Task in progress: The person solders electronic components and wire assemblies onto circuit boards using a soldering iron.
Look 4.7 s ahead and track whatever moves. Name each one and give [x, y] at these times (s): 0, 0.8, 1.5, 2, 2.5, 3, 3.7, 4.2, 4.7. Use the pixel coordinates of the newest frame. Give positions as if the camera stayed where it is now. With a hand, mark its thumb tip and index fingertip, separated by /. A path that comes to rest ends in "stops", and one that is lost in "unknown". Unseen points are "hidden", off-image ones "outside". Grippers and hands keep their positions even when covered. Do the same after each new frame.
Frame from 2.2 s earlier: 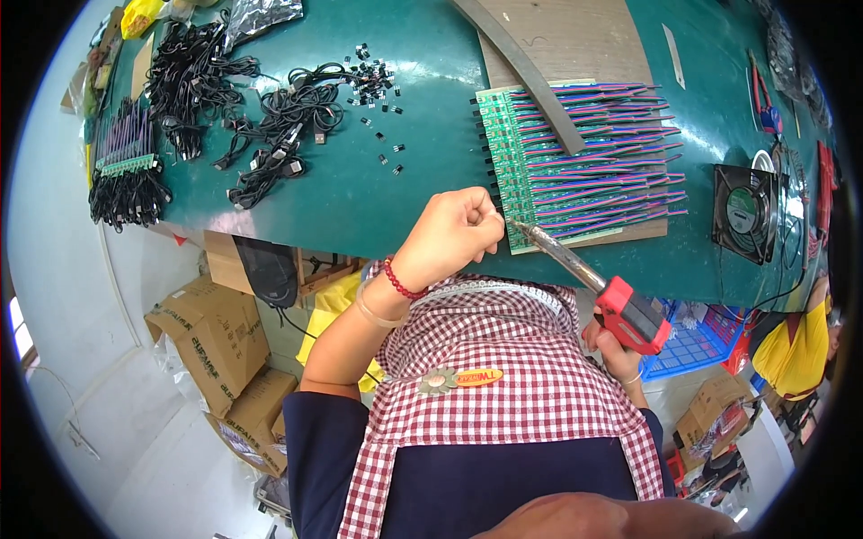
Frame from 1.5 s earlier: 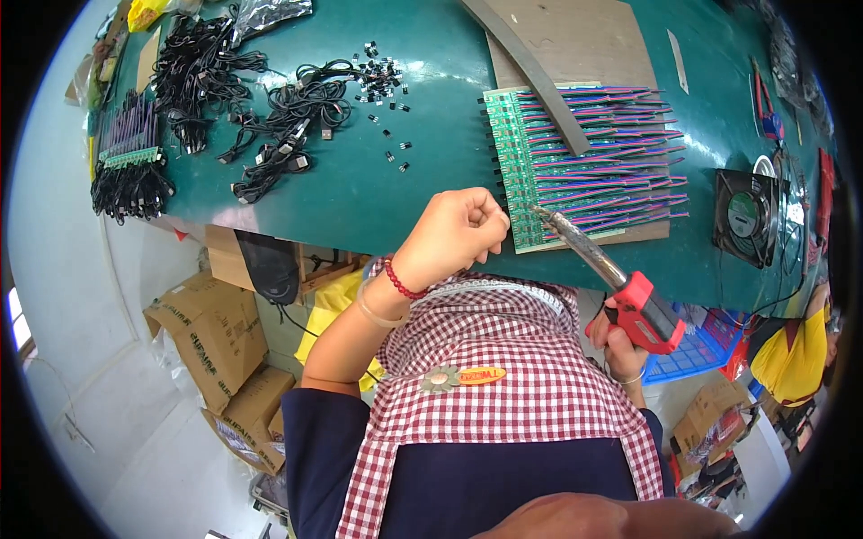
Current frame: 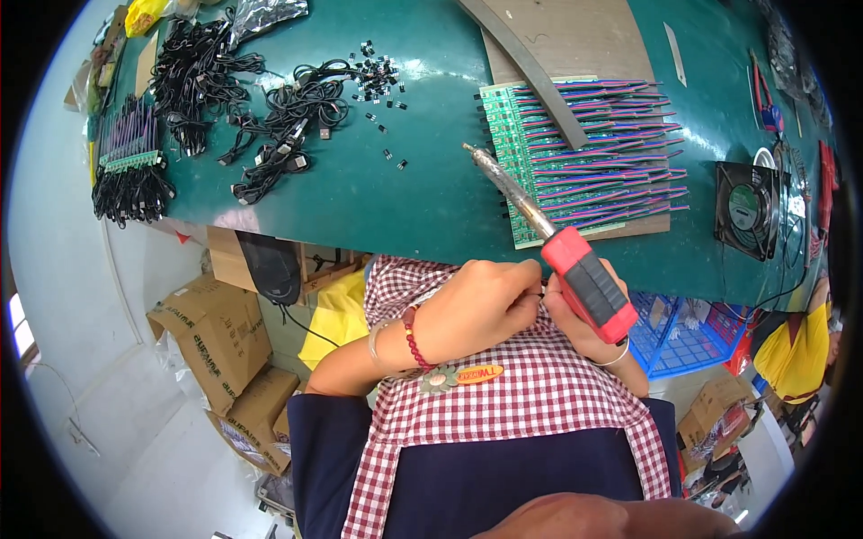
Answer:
red soldering gun: [569, 256] [618, 291] [618, 298] [620, 297] [634, 298] [642, 292] [661, 289] [594, 262] [606, 259]
small black electronic component: [543, 290] [507, 225] stops
small black electronic component: [402, 164] [402, 164] [402, 164] [402, 164] [402, 164] [402, 164] [489, 240] [553, 301] [522, 269]
left hand: [530, 298]/[527, 291] [504, 229]/[494, 237] unknown
right hand: [548, 299]/[561, 263] [601, 329]/[603, 300] [596, 336]/[597, 322] [600, 334]/[603, 307] [609, 334]/[613, 302] [616, 330]/[617, 295] [624, 327]/[628, 286] [552, 308]/[560, 284] [561, 298]/[573, 275]

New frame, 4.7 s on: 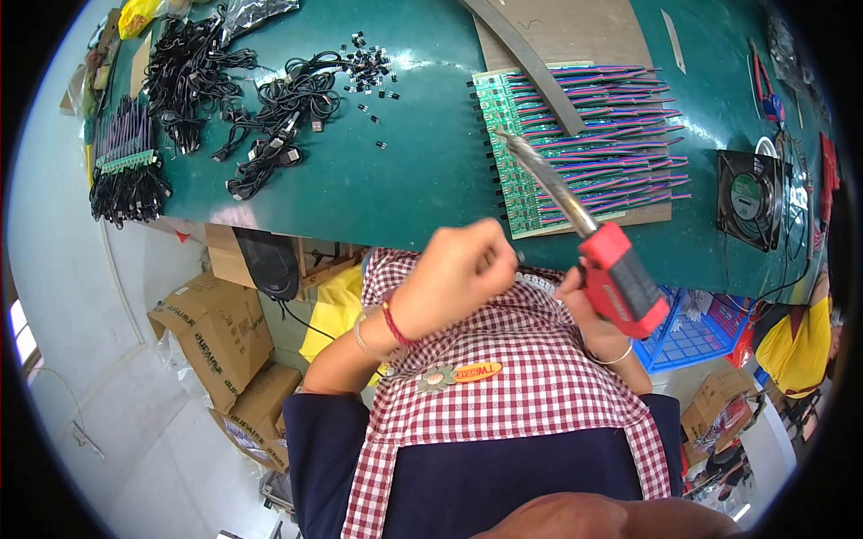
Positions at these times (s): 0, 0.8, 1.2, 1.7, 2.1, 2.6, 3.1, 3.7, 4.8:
red soldering gun: [605, 249] [621, 293] [620, 298] [618, 299] [625, 299] [646, 289] [684, 260] [693, 240] [677, 210]
small black electronic component: [519, 261] [506, 231] [506, 231] [504, 230] [501, 230] [505, 230] hidden hidden hidden
bundled black USB cable: hidden hidden hidden hidden hidden hidden hidden [352, 192] [385, 177]
bundled black USB cable: hidden hidden hidden hidden hidden hidden hidden [364, 138] [417, 117]
left hand: [510, 261]/[502, 262] [501, 232]/[490, 238] [502, 232]/[491, 238] [500, 231]/[489, 236] [496, 230]/[486, 235] [501, 229]/[491, 235] [266, 116]/[239, 92] [351, 194]/[328, 169] [375, 193]/[374, 172]
right hand: [561, 290]/[572, 266] [602, 331]/[602, 300] [598, 333]/[599, 312] [594, 337]/[594, 322] [603, 335]/[601, 302] [619, 329]/[616, 293] [656, 298]/[650, 261] [662, 278]/[655, 235] [644, 264]/[633, 218]

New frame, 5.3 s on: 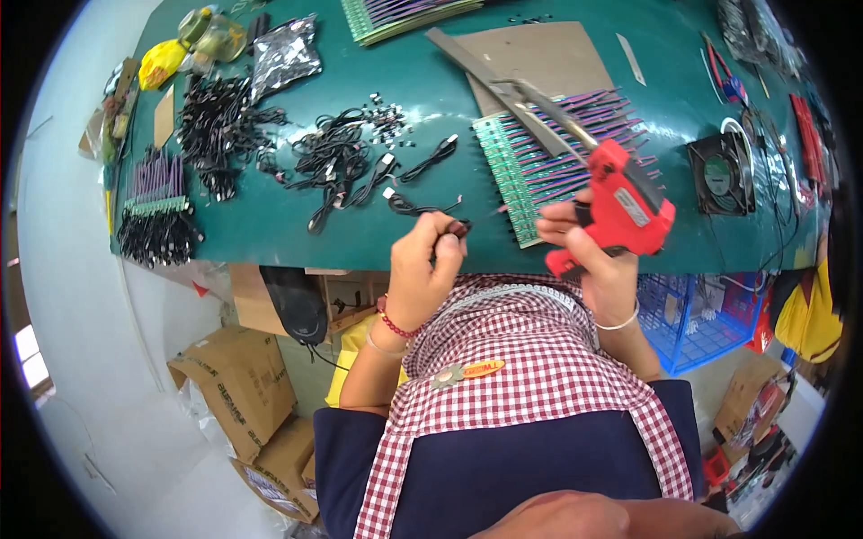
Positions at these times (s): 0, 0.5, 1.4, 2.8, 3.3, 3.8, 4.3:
red soldering gun: [614, 172] [574, 172] [594, 134] [607, 134] [601, 170] [590, 172] [594, 175]
bundled black USB cable: [454, 230] [507, 251] [497, 230] hidden [402, 104] [411, 94] [417, 91]
left hand: [446, 234]/[454, 232] [509, 252]/[516, 243] [519, 220]/[514, 227] [491, 179]/[496, 172] [463, 130]/[464, 127] [470, 127]/[468, 124] [476, 125]/[473, 123]
right hand: [574, 225]/[580, 188] [548, 238]/[553, 202] [565, 207]/[575, 174] [582, 189]/[583, 162] [588, 218]/[591, 203] [583, 222]/[585, 204] [585, 221]/[591, 215]

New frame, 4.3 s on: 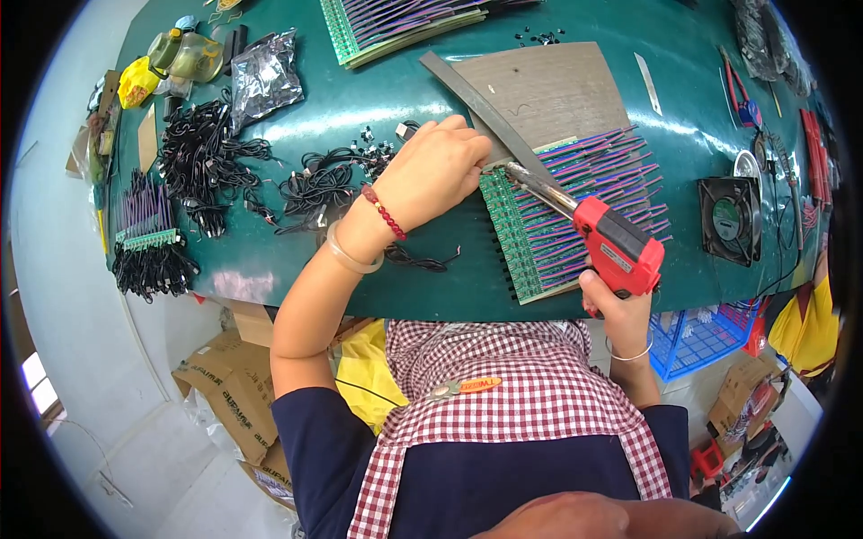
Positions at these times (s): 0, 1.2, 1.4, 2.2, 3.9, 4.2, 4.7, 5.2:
bundled black USB cable: hidden hidden hidden hidden [489, 262] [499, 277] [508, 293] [498, 289]
left hand: [474, 168]/[471, 165] [475, 165]/[476, 164] [476, 166]/[478, 162] [475, 165]/[477, 162] [476, 254]/[466, 242] [480, 283]/[472, 269] [532, 295]/[527, 287] [521, 286]/[515, 285]
right hand: [583, 274]/[589, 264] [581, 284]/[587, 271] [581, 286]/[587, 271] [585, 285]/[594, 270] [542, 291]/[547, 269] [549, 287]/[556, 273] [544, 284]/[559, 262] [556, 285]/[564, 264]

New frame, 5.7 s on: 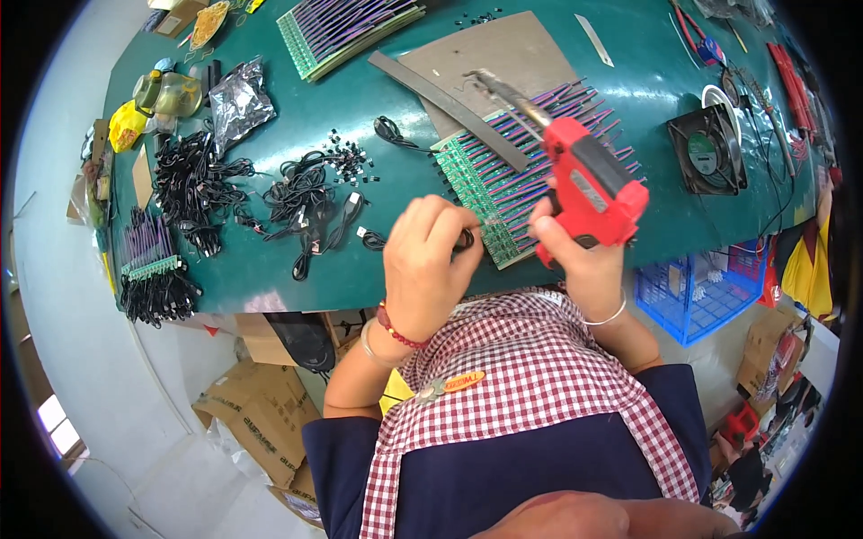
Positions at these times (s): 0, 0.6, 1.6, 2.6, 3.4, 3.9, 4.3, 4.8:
red soldering gun: [569, 148] [575, 195] [564, 197] [562, 206] [575, 207] [568, 207] [574, 205] [603, 170]
bundled black USB cable: [462, 240] [434, 160] [434, 154] [442, 155] [444, 156] [443, 155] [442, 158] [436, 157]
left hand: [471, 232]/[468, 225] [434, 166]/[434, 155] [435, 162]/[434, 155] [438, 164]/[437, 154] [440, 166]/[437, 155] [438, 164]/[436, 155] [438, 166]/[435, 157] [425, 168]/[425, 160]
right hand: [542, 223]/[550, 195] [566, 249]/[571, 237] [556, 252]/[563, 233] [559, 254]/[565, 245] [565, 257]/[569, 242] [562, 258]/[565, 239] [563, 257]/[568, 246] [592, 226]/[591, 217]

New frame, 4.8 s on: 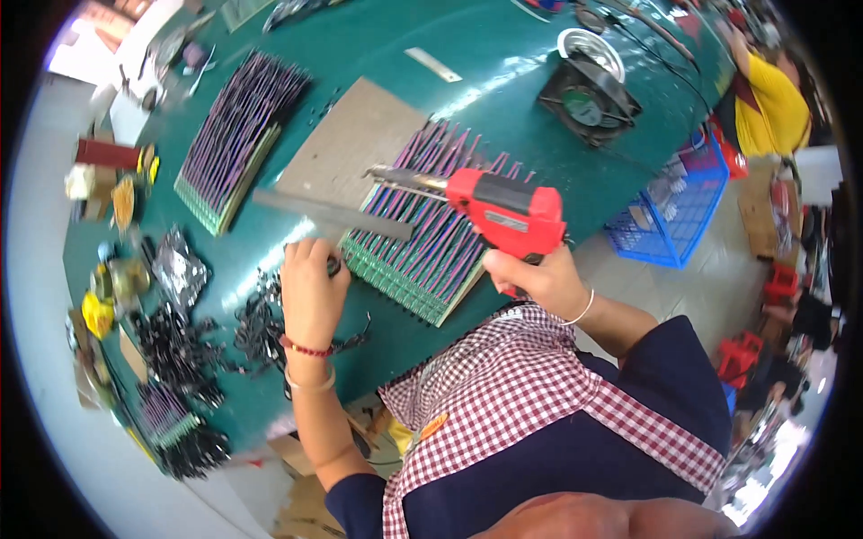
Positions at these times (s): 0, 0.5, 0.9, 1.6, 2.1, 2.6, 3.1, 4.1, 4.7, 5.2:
red soldering gun: [479, 197] [464, 184] [422, 257] [478, 218] [594, 164] [499, 145] [512, 166] [490, 158] [622, 211] [613, 255]
bundled black USB cable: [332, 265] [344, 278] [344, 278] [344, 278] hidden hidden hidden hidden hidden hidden
left hand: [340, 266]/[335, 261] [369, 327]/[360, 320] [407, 308]/[409, 310] [459, 295]/[448, 301] [568, 271]/[563, 248] [523, 251]/[516, 220] [520, 242]/[527, 214] [498, 255]/[501, 237] [559, 298]/[568, 266] [554, 292]/[548, 245]
right hand: [490, 255]/[490, 244] [481, 255]/[471, 213] [445, 325]/[436, 277] [477, 283]/[483, 243] [600, 242]/[575, 219] [700, 124]/[706, 126] [687, 122]/[683, 126] [741, 208]/[740, 197] [626, 290]/[599, 231] [581, 314]/[595, 274]

